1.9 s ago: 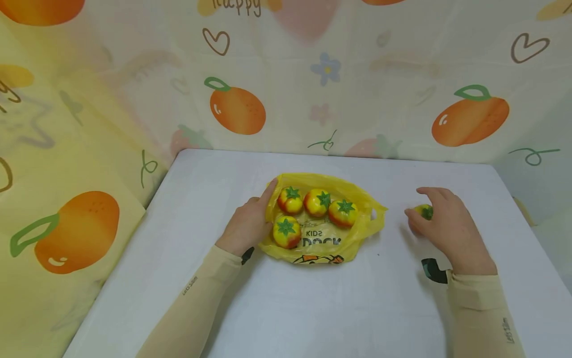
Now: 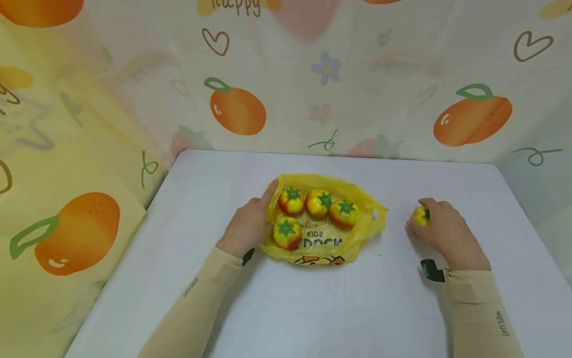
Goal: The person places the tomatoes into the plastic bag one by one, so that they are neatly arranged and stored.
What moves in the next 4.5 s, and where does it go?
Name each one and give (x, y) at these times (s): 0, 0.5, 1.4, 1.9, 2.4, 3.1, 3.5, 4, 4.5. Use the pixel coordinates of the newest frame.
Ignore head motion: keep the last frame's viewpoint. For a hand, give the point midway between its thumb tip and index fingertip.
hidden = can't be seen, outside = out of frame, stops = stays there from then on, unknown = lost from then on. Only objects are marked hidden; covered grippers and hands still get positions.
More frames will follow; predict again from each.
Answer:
yellow-red tomato with green stem: (425, 219) (425, 217) (420, 210) (414, 210) (406, 210) (355, 213) (331, 218) (320, 225) (318, 228)
right hand: (410, 213) (408, 213) (403, 204) (395, 203) (386, 204) (338, 209) (315, 214) (302, 223) (300, 228)

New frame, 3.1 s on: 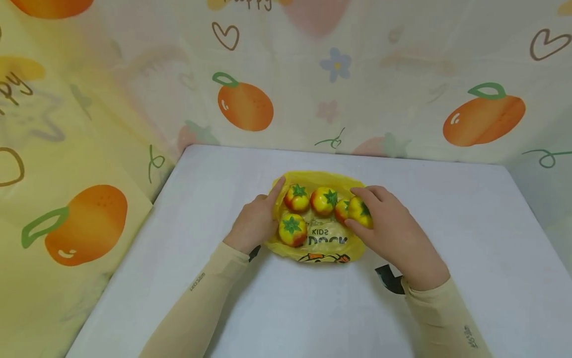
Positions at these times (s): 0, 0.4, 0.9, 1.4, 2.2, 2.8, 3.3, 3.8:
yellow-red tomato with green stem: (362, 212) (338, 216) (327, 223) (324, 226) (321, 230) stops
right hand: (345, 207) (321, 212) (308, 220) (306, 225) stops

